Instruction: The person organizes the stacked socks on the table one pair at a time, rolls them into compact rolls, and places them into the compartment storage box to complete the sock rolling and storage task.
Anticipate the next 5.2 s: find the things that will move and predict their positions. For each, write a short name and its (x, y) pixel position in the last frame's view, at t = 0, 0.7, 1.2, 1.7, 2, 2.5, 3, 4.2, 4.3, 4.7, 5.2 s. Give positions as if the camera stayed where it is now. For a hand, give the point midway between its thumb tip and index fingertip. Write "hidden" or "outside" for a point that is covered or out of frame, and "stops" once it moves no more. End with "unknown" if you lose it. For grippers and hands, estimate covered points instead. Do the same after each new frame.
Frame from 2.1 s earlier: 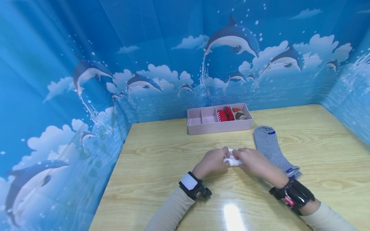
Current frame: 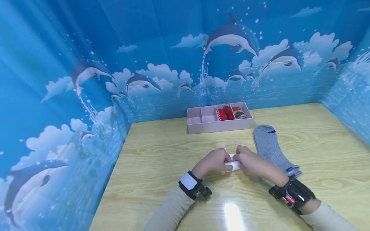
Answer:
white socks: (233, 163) (232, 165) (232, 162) (231, 159) (229, 159) (231, 158) (227, 158) (225, 157) (225, 157) (213, 124) (203, 115)
left hand: (230, 167) (231, 164) (230, 164) (228, 157) (226, 157) (227, 156) (225, 157) (186, 121) stops
right hand: (236, 163) (236, 165) (235, 163) (232, 157) (230, 160) (232, 155) (230, 158) (232, 159) (231, 159) (218, 128) (206, 117)

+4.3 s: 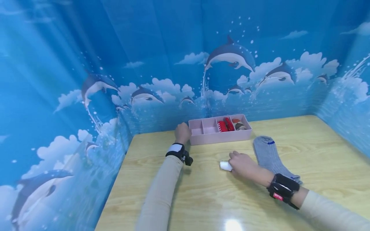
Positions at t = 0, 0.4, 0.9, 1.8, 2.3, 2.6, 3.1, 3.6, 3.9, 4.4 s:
white socks: (227, 166) (214, 133) (204, 125) (206, 128) stops
gray socks with blue stripes: (271, 161) (271, 161) (271, 161) (271, 161) (271, 161) (271, 161) (274, 163) (256, 163) (235, 163) (223, 161)
left hand: (188, 131) (187, 131) (188, 131) (189, 131) (189, 130) (216, 131) (279, 185) (253, 184) (233, 186) (228, 190)
right hand: (233, 167) (219, 137) (207, 127) (209, 128) (216, 126) (248, 143) (285, 187) (261, 183) (240, 183) (232, 188)

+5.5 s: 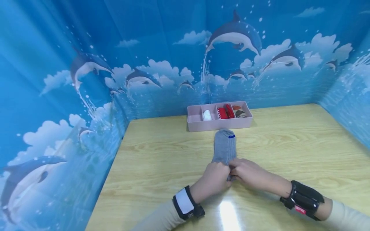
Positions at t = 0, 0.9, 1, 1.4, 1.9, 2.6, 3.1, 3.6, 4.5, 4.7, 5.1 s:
gray socks with blue stripes: (225, 152) (227, 152) (227, 152) (227, 152) (229, 150) (229, 150) (227, 149) (231, 148) (229, 149) (229, 147) (230, 146)
left hand: (227, 180) (224, 167) (225, 167) (224, 172) (222, 165) (223, 167) (223, 167) (223, 157) (223, 162) (222, 161) (223, 157)
right hand: (230, 177) (230, 169) (230, 169) (231, 171) (231, 165) (229, 165) (227, 163) (230, 159) (231, 159) stops

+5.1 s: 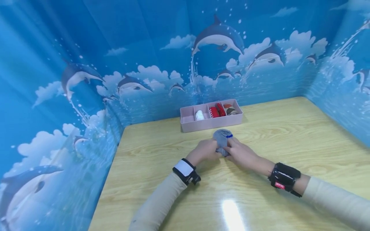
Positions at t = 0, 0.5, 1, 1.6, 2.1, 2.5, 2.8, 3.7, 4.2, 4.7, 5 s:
gray socks with blue stripes: (222, 142) (222, 143) (225, 142) (227, 143) (228, 144) (229, 144) (228, 144) (233, 141) (234, 140) (237, 138) (237, 138)
left hand: (216, 154) (217, 147) (219, 148) (221, 150) (222, 146) (224, 146) (224, 144) (227, 136) (229, 135) (231, 135) (232, 136)
right hand: (224, 153) (226, 149) (228, 146) (229, 149) (231, 148) (232, 147) (232, 146) (234, 144) (235, 140) (236, 135) (235, 136)

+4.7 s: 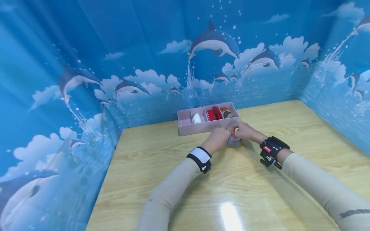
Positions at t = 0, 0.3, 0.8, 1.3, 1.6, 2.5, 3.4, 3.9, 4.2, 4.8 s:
gray socks with blue stripes: (234, 141) (233, 140) (227, 143) (226, 147) (228, 148) (222, 153) (222, 154) (221, 156) (216, 145) (185, 114)
left hand: (228, 137) (229, 138) (226, 142) (229, 142) (230, 144) (225, 148) (219, 149) (177, 119) (178, 125) (176, 126)
right hand: (232, 137) (232, 138) (231, 142) (230, 141) (233, 143) (225, 151) (224, 153) (223, 157) (216, 146) (184, 114)

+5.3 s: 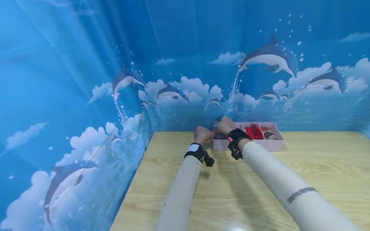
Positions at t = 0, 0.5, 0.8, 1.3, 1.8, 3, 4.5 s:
left hand: (212, 137) (213, 135) (213, 136) (214, 136) (213, 137) (229, 161) unknown
right hand: (217, 132) (219, 131) (219, 131) (222, 133) (227, 128) (251, 162) unknown

